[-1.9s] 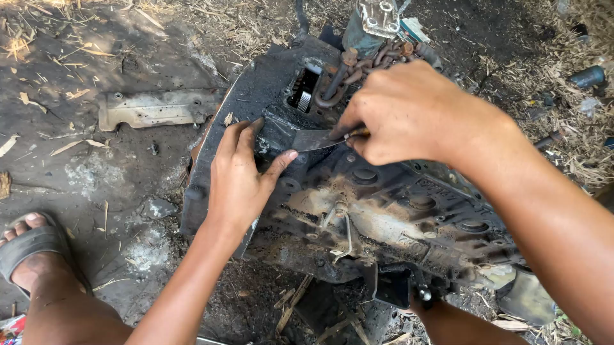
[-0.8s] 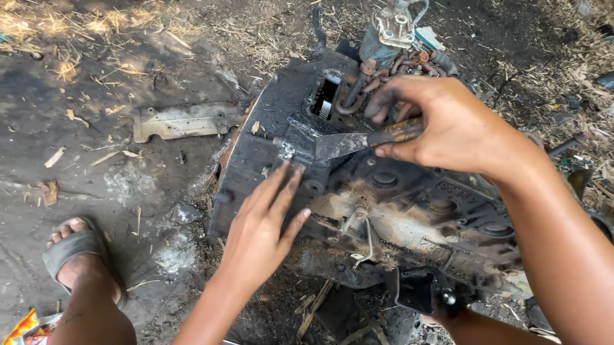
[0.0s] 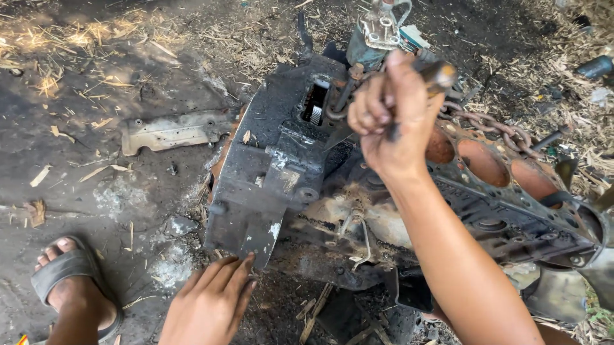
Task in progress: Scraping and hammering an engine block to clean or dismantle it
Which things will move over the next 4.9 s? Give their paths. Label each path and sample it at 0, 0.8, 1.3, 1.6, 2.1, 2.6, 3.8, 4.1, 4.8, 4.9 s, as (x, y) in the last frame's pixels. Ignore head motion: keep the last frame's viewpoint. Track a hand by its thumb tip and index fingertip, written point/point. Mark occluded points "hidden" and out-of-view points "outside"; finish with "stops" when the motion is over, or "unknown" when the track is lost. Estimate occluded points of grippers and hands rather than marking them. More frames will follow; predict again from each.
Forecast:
metal scraper with a brown handle: (384, 108) (366, 121) (380, 122) (390, 118) (373, 132) (373, 129) (377, 129) (383, 125) (376, 137) (387, 134)
left hand: (251, 286)/(247, 256) (254, 294)/(248, 271) (255, 303)/(248, 276) (258, 301)/(247, 281) (256, 306)/(246, 283) (258, 306)/(243, 279) (254, 317)/(239, 282) (254, 318)/(235, 289) (253, 319)/(238, 287) (253, 318)/(237, 285)
right hand: (392, 66)/(389, 108) (372, 89)/(375, 115) (402, 87)/(402, 122) (415, 85)/(410, 115) (387, 103)/(389, 131) (381, 105)/(390, 132) (392, 103)/(399, 128) (402, 94)/(406, 124) (397, 111)/(405, 136) (407, 109)/(412, 136)

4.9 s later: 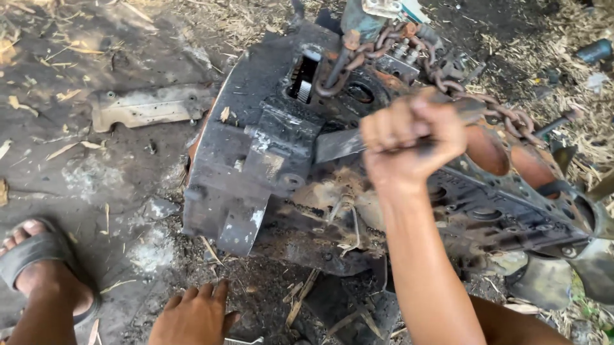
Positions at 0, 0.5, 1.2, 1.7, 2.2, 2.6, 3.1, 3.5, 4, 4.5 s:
metal scraper with a brown handle: (395, 130) (395, 130) (401, 121) (394, 115) (377, 120) (356, 118) (350, 118) (354, 109) (344, 100) (355, 102)
left hand: (239, 317)/(222, 281) (239, 319)/(221, 282) (241, 319)/(223, 285) (243, 318)/(226, 284) (243, 314)/(223, 284) (245, 304)/(231, 272) (246, 312)/(229, 280) (244, 317)/(228, 282) stops
right hand: (422, 101)/(425, 134) (423, 104)/(422, 132) (440, 91)/(436, 130) (420, 83)/(420, 118) (401, 92)/(398, 119) (370, 93)/(377, 119) (365, 95)/(371, 127) (360, 78)/(364, 107) (338, 72)/(332, 80) (361, 69)/(370, 103)

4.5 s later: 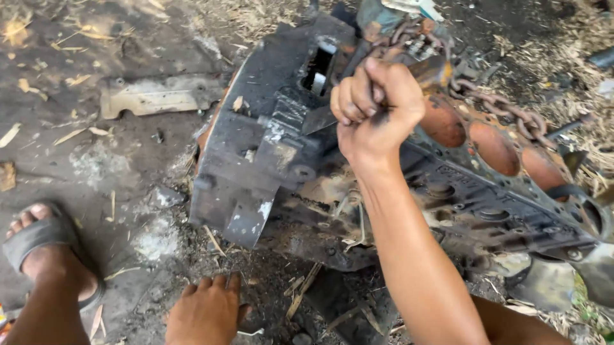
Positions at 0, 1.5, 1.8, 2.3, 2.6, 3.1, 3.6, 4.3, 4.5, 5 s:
metal scraper with a brown handle: (372, 98) (374, 102) (346, 108) (384, 192) (438, 288) (467, 316) (441, 321) (382, 301) (358, 323) (385, 233)
left hand: (248, 310)/(230, 280) (231, 310)/(209, 278) (250, 332)/(233, 291) (263, 280)/(247, 243) (338, 311)/(337, 270) (326, 314)/(331, 311) unknown
right hand: (380, 65)/(388, 100) (396, 66)/(398, 105) (360, 81)/(367, 113) (420, 159)/(424, 192) (467, 265)/(476, 287) (496, 299)/(498, 321) (480, 305)/(456, 316) (426, 322)/(399, 280) (349, 325)/(343, 299) (365, 222)/(364, 214)

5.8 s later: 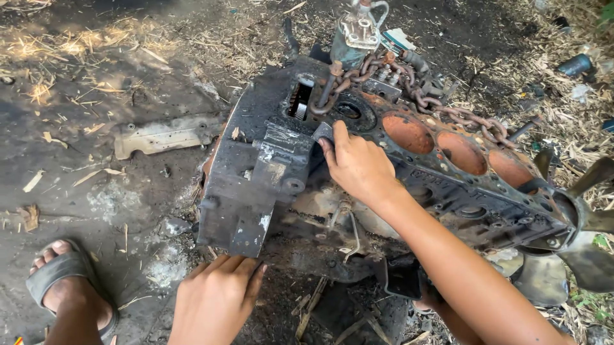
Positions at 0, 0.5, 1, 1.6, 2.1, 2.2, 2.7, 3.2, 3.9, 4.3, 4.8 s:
metal scraper with a brown handle: (349, 155) (356, 159) (360, 156) (345, 168) (346, 164) (348, 164) (349, 160) (343, 163) (356, 163) (349, 158) (350, 153)
left hand: (256, 267)/(248, 268) (263, 273)/(253, 275) (264, 270)/(253, 273) (264, 267)/(257, 267) (265, 267)/(258, 267) (265, 268)/(258, 266) (266, 270)/(258, 269) (269, 259)/(260, 262) (293, 251)/(285, 251) stops
right hand: (324, 142)/(344, 140) (293, 163)/(340, 138) (294, 164)/(346, 139) (291, 160)/(328, 151) (292, 160)/(331, 147) (291, 159)/(333, 146) (289, 161)/(331, 141) (291, 157)/(326, 147) (305, 174)/(341, 148) (292, 167)/(333, 141) (293, 163)/(334, 138)

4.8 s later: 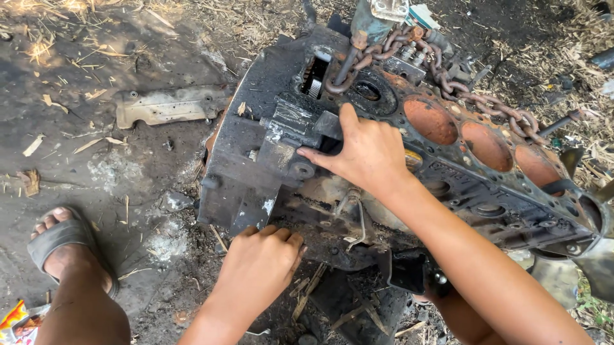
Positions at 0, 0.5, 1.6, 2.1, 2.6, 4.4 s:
left hand: (293, 246)/(285, 247) (289, 253)/(288, 246) (287, 248)/(282, 246) (283, 248)/(282, 245) (287, 246)/(280, 245) (31, 231)/(17, 218)
right hand: (302, 149)/(349, 124) (298, 145)/(342, 123) (313, 132)/(345, 124) (303, 151)/(349, 116) (302, 153)/(344, 141) unknown

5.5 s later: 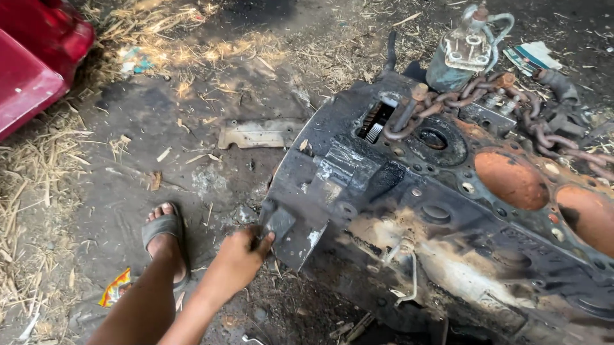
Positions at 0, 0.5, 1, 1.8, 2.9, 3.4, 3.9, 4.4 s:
metal scraper with a brown handle: (255, 249) (258, 272) (270, 261) (268, 251) (265, 258) (273, 270) (258, 277) (264, 278)
left hand: (269, 238)/(270, 250) (274, 251)/(270, 266) (290, 243)/(281, 261) (278, 238)/(288, 240) (284, 236)/(277, 249) (292, 244)/(293, 255) (283, 253)/(277, 268) (288, 254)/(289, 262)

